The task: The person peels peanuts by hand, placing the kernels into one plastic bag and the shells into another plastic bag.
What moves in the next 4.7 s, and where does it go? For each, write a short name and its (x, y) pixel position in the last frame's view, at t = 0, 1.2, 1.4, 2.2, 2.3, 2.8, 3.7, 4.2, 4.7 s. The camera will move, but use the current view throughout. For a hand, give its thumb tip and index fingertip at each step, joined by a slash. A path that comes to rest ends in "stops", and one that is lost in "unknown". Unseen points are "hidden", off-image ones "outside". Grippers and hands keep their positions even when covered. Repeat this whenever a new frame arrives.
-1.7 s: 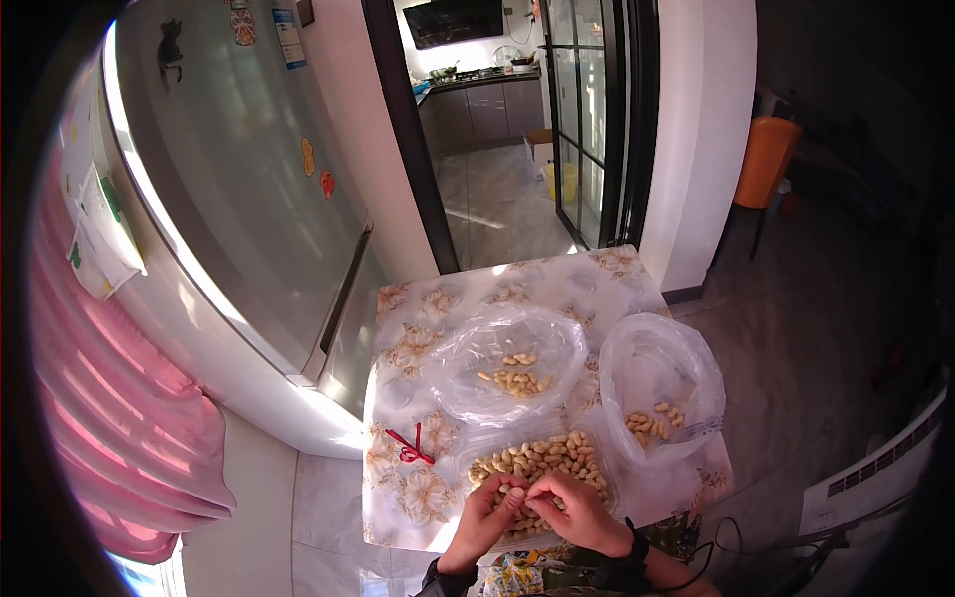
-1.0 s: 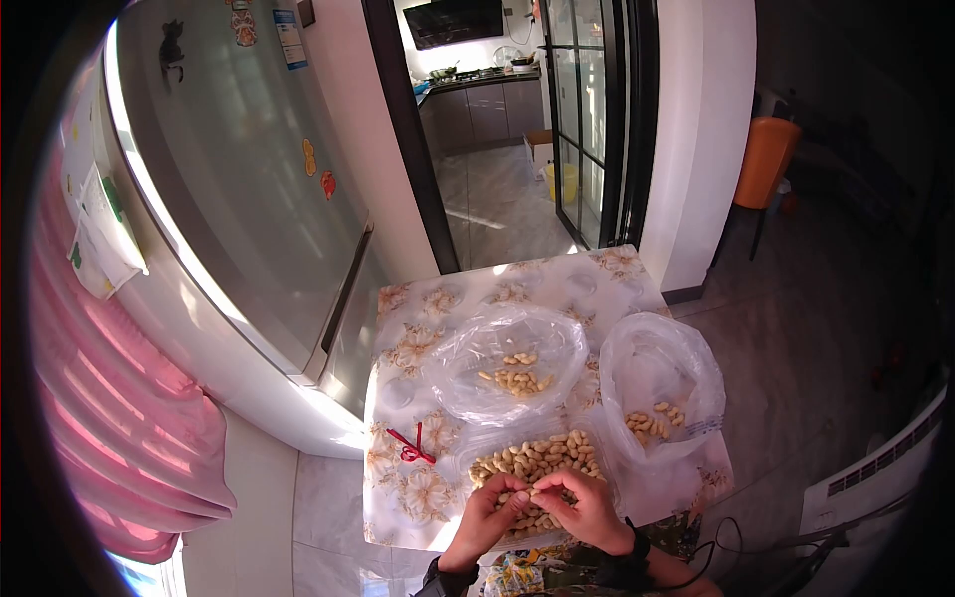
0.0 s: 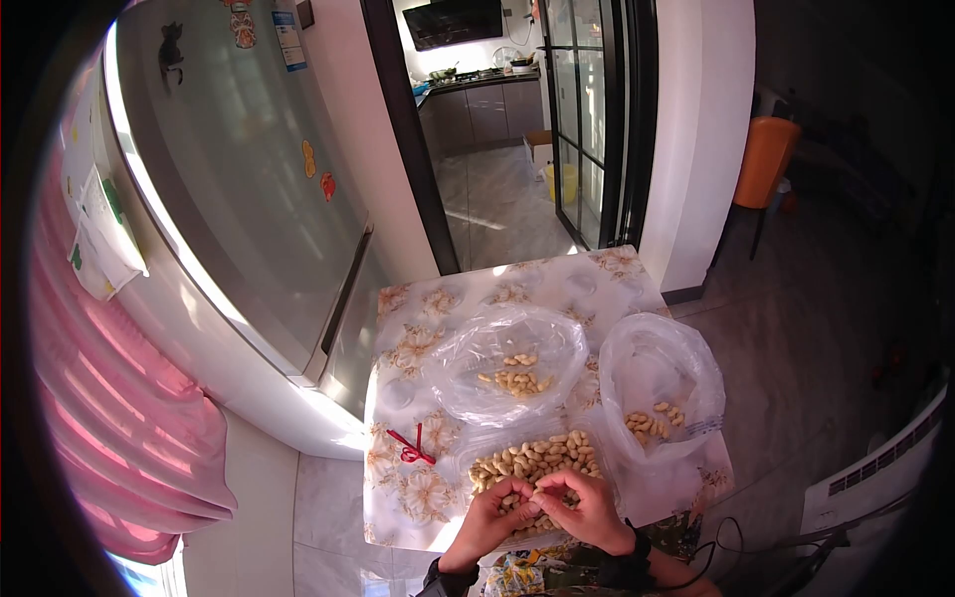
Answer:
peanut in shell: (536, 494) (671, 420) (664, 422) hidden hidden hidden hidden hidden hidden
left hand: (537, 505)/(536, 496) (529, 501)/(529, 489) (526, 498)/(529, 490) (517, 488)/(528, 481) (514, 485)/(523, 472) (525, 493)/(533, 471) (525, 494)/(523, 493) (530, 498)/(531, 493) (518, 491)/(528, 496)
right hand: (538, 496)/(544, 488) (670, 430)/(680, 422) (665, 431)/(674, 424) (521, 451)/(516, 430) (519, 482)/(516, 467) (528, 502)/(528, 488) (536, 495)/(541, 492) stops

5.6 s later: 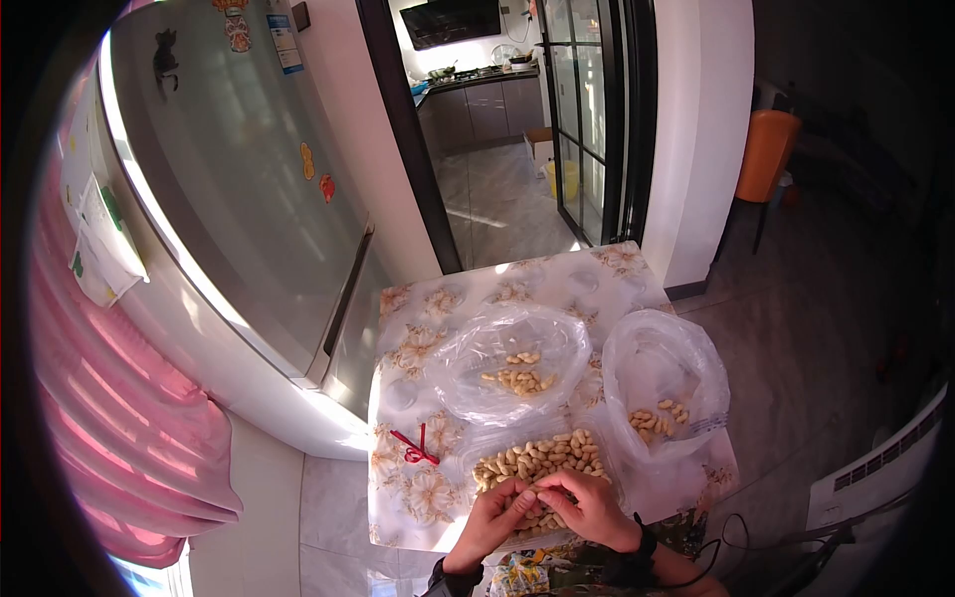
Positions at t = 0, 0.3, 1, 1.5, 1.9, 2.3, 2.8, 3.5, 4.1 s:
peanut in shell: (534, 490) (533, 490) (533, 491) (642, 429) (667, 417) hidden hidden hidden hidden
right hand: (541, 495)/(543, 486) (540, 496)/(543, 486) (540, 498)/(546, 489) (640, 443)/(645, 434) (671, 426)/(678, 415) (537, 502)/(543, 491) stops

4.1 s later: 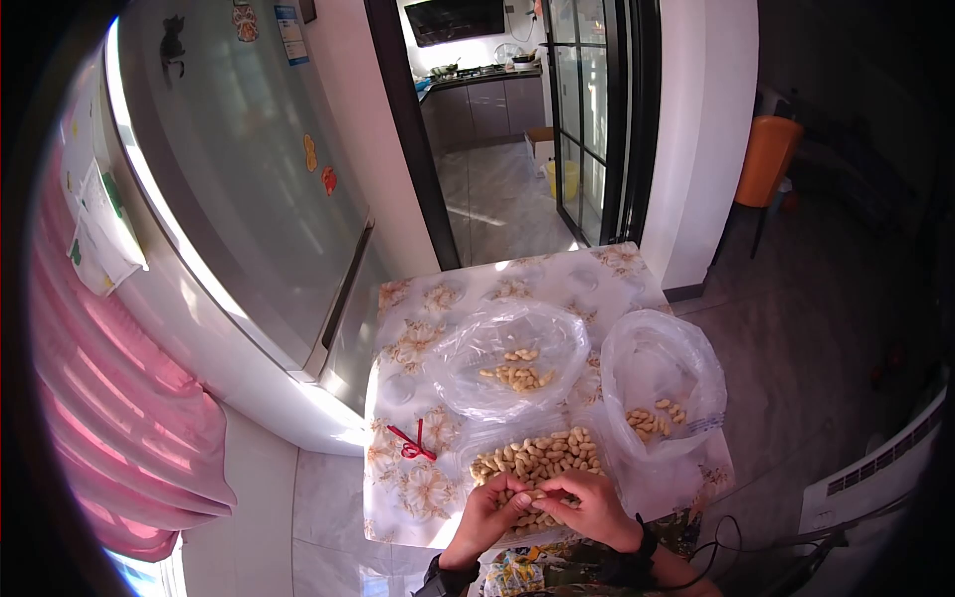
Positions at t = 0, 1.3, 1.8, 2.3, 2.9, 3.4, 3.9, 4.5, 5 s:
peanut in shell: (536, 494) (539, 486) (539, 488) (539, 487) (553, 452) hidden hidden hidden hidden
left hand: (529, 495)/(529, 493) (532, 512)/(536, 489) (532, 501)/(540, 492) (533, 498)/(538, 492) (527, 489)/(534, 488) (520, 485)/(528, 485) (495, 478)/(504, 478) (532, 490)/(526, 484) (534, 492)/(531, 490)
right hand: (538, 500)/(547, 490) (542, 495)/(551, 485) (541, 495)/(550, 486) (542, 495)/(551, 485) (551, 461)/(557, 446) (525, 431)/(528, 400) (516, 517)/(514, 495) (539, 494)/(539, 484) (541, 492)/(545, 484)

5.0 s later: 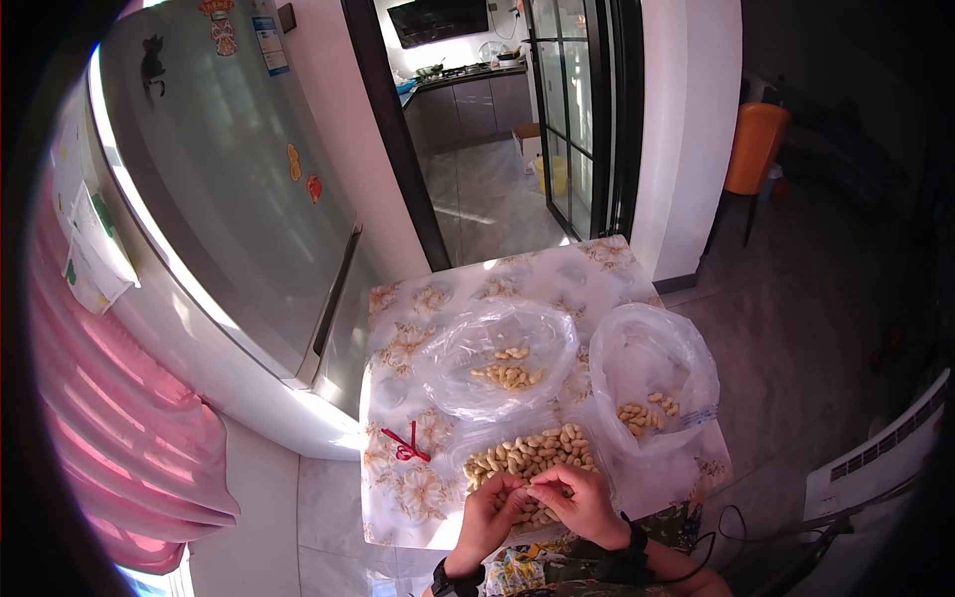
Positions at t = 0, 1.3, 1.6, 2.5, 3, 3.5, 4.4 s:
peanut in shell: (528, 487) (522, 488) (522, 487) (525, 484) (527, 480) (508, 363) hidden
right hand: (533, 490)/(537, 482) (524, 497)/(533, 488) (526, 494)/(532, 485) (529, 491)/(535, 483) (531, 487)/(532, 474) (510, 370)/(510, 358) (533, 443)/(495, 430)

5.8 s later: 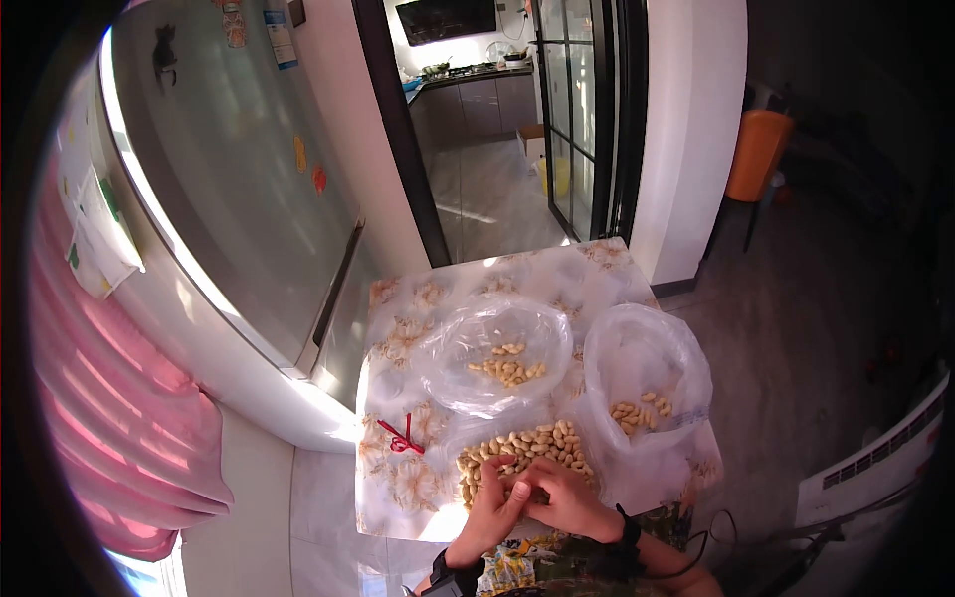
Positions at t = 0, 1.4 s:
left hand: (525, 480)/(511, 462) (534, 485)/(534, 477)
right hand: (518, 501)/(516, 485) (528, 482)/(533, 467)

